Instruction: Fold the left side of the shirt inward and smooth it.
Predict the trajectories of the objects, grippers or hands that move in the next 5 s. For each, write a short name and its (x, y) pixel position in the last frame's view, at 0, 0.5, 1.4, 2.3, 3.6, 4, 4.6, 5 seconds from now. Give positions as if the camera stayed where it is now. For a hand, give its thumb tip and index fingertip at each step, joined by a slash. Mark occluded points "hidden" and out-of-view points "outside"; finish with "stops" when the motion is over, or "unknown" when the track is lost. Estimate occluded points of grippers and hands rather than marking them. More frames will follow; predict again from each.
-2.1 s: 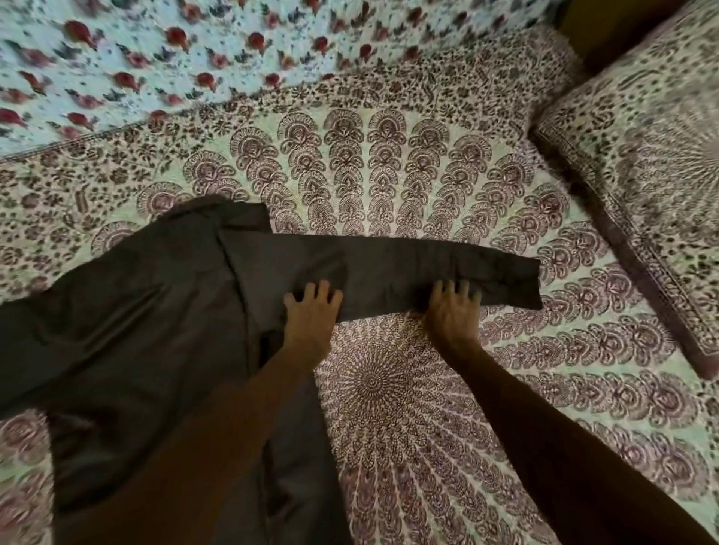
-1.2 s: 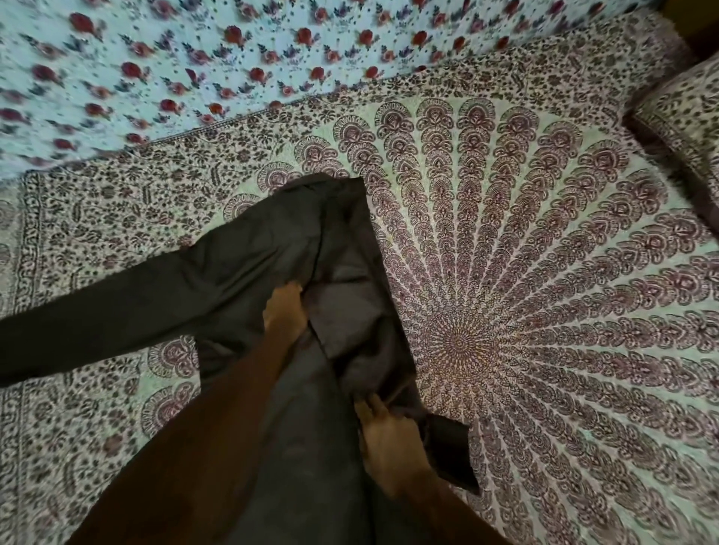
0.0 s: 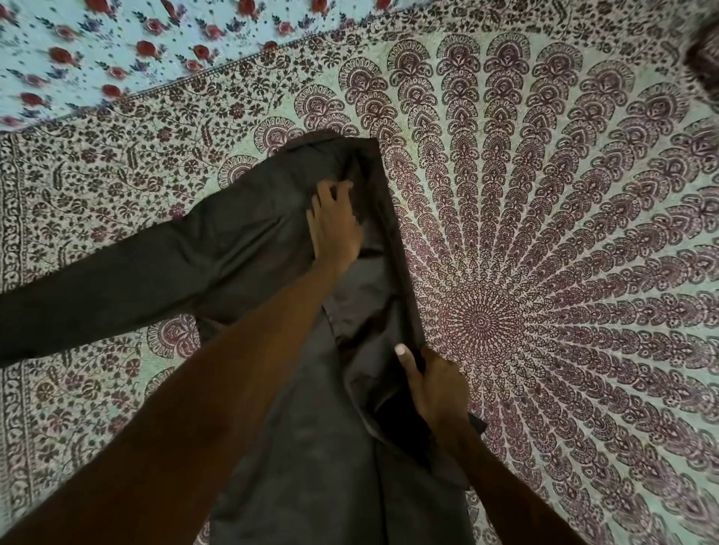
dark brown long-sleeved shirt: (320, 337) (325, 341) (327, 344) (320, 338) (318, 316) stops
left hand: (355, 222)/(351, 189) (318, 276)/(298, 268) (350, 328)/(336, 286) (369, 269)/(365, 232) (370, 142)/(373, 130) (357, 154)/(369, 147) (372, 177)/(360, 183) (368, 171)/(354, 165)
right hand: (401, 348)/(418, 356) (410, 427)/(430, 407) (426, 512)/(450, 481) (399, 334)/(396, 305) (393, 229)/(399, 235) (409, 228)/(413, 234) (389, 237)/(393, 214) (372, 241)/(390, 214)

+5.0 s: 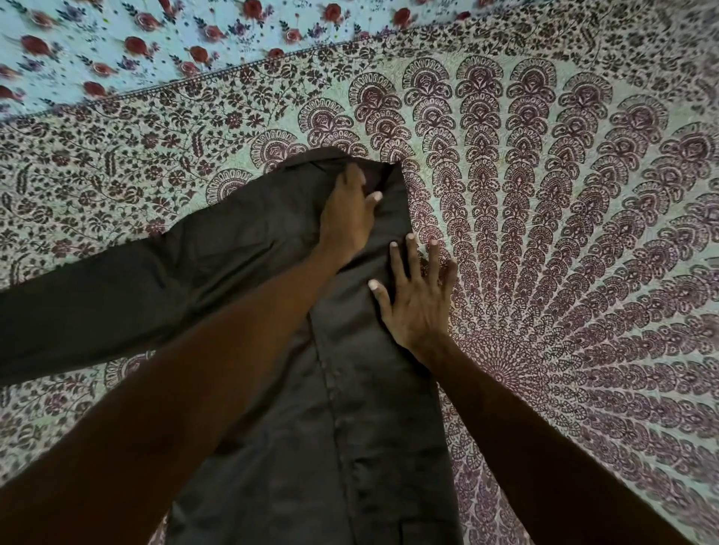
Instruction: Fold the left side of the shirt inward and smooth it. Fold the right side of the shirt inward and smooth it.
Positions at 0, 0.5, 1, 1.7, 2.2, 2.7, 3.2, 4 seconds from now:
dark brown long-sleeved shirt: (309, 365) (308, 367) (307, 365) (307, 365) (322, 383) (332, 390) (355, 370) (365, 372)
left hand: (377, 198)/(361, 189) (349, 248)/(338, 236) (342, 272)/(337, 252) (278, 274)/(271, 248) (163, 254)/(144, 228) (197, 207)/(184, 226) (278, 193)/(277, 189) (311, 192)/(289, 167)
right hand: (378, 278)/(399, 247) (374, 222)/(386, 191) (366, 222)/(377, 190) (348, 264)/(362, 239) (148, 437)/(190, 430) (223, 420)/(237, 422) (331, 413)/(338, 412) (356, 411)/(365, 417)

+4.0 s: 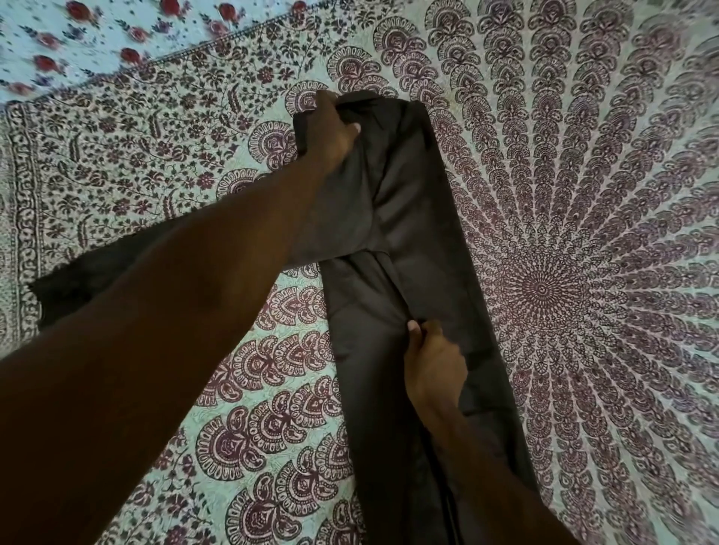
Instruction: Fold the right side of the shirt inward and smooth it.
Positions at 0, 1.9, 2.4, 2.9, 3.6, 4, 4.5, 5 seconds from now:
dark brown long-sleeved shirt: (413, 298) (407, 305) (404, 304) (402, 304) (395, 333) (406, 324) (405, 307) (409, 302)
left hand: (354, 128)/(330, 107) (391, 502)/(401, 393) unknown
right hand: (416, 321)/(422, 330) (428, 441)/(439, 412) (326, 273)/(330, 281) (255, 297)/(250, 306) (344, 350)/(323, 337) (371, 398)/(375, 357) (391, 399)/(368, 346) (407, 404)/(380, 354)

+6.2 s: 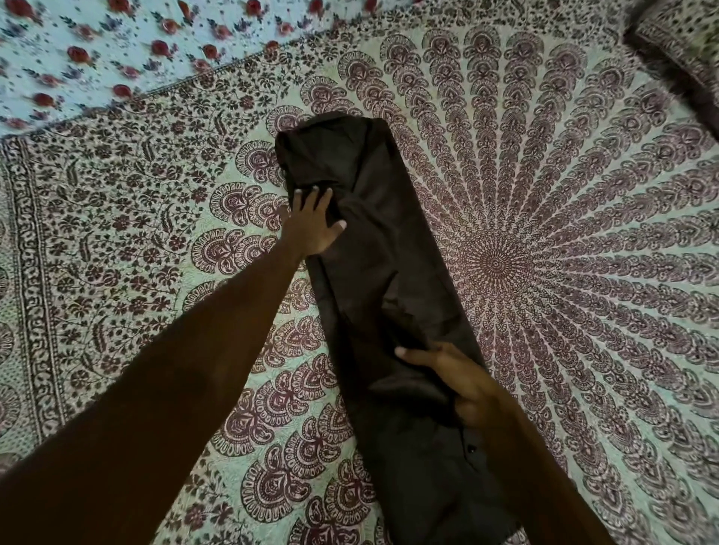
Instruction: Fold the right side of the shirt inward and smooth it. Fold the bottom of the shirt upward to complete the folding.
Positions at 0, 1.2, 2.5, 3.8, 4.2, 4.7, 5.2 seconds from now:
dark brown long-sleeved shirt: (388, 290) (387, 292) (387, 293) (375, 273) (373, 267) (376, 273) (378, 274)
left hand: (344, 223)/(327, 189) (346, 244)/(333, 207) (370, 281)/(346, 231) (277, 144)/(279, 141) (270, 147)/(248, 134) (273, 169)/(272, 173) (315, 178)/(294, 159)
right hand: (393, 355)/(392, 354) (403, 444)/(409, 427) (393, 247)/(404, 253) (359, 201)/(357, 188) (347, 201)/(344, 183) (337, 211)/(334, 190) (323, 213)/(327, 189)

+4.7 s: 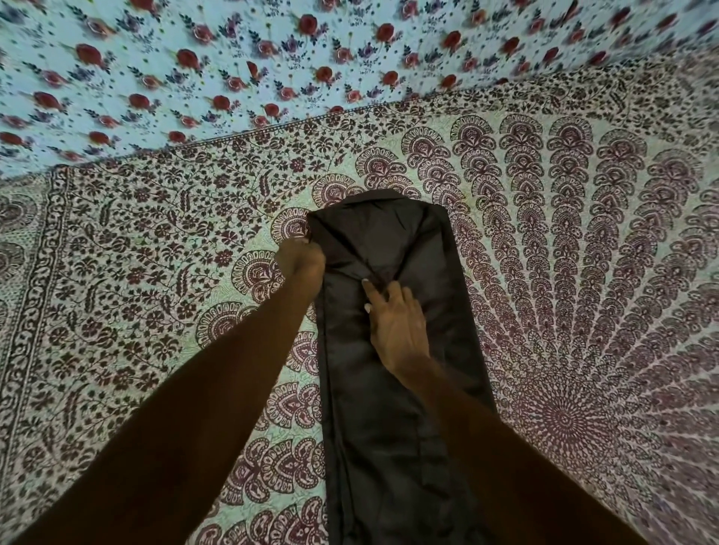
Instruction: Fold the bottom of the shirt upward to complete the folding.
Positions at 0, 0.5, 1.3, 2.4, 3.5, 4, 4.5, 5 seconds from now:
left hand: (308, 246)/(306, 247) (353, 264)/(334, 236) (370, 335)/(357, 303) (419, 388)/(423, 287) (409, 368)/(424, 272) (354, 268)/(352, 230) (311, 220)/(312, 211) (375, 272)/(359, 255)
right hand: (371, 308)/(371, 282) (353, 311)/(364, 280) (393, 367)/(411, 328) (436, 298)/(441, 258) (430, 217)/(434, 216) (410, 267)/(411, 241) (403, 253)/(420, 222) (406, 252)/(419, 224)

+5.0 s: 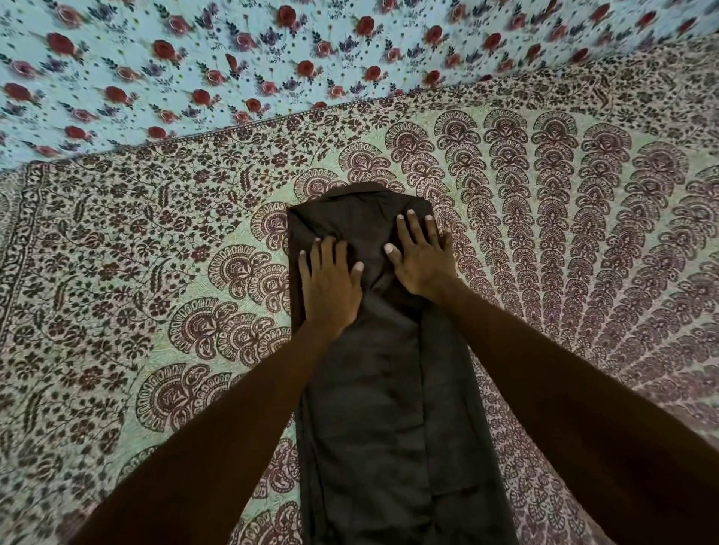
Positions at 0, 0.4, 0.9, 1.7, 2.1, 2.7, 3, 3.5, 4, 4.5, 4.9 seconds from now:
dark brown long-sleeved shirt: (384, 382) (384, 382) (384, 382) (384, 382) (384, 382) (384, 382) (388, 393) (392, 396) (392, 410) stops
left hand: (357, 265)/(340, 248) (357, 325)/(335, 293) (387, 505)/(364, 453) outside outside/(354, 502) (334, 302)/(323, 264) (309, 246)/(293, 217) (297, 209)/(282, 199) (337, 331)/(341, 325) (354, 475)/(340, 433) outside
right hand: (388, 244)/(403, 217) (395, 322)/(405, 289) (428, 466)/(452, 415) outside outside/(440, 535) (351, 362)/(360, 315) (349, 327)/(362, 288) (342, 308)/(354, 271) (367, 366)/(385, 323) (408, 486)/(417, 430) outside

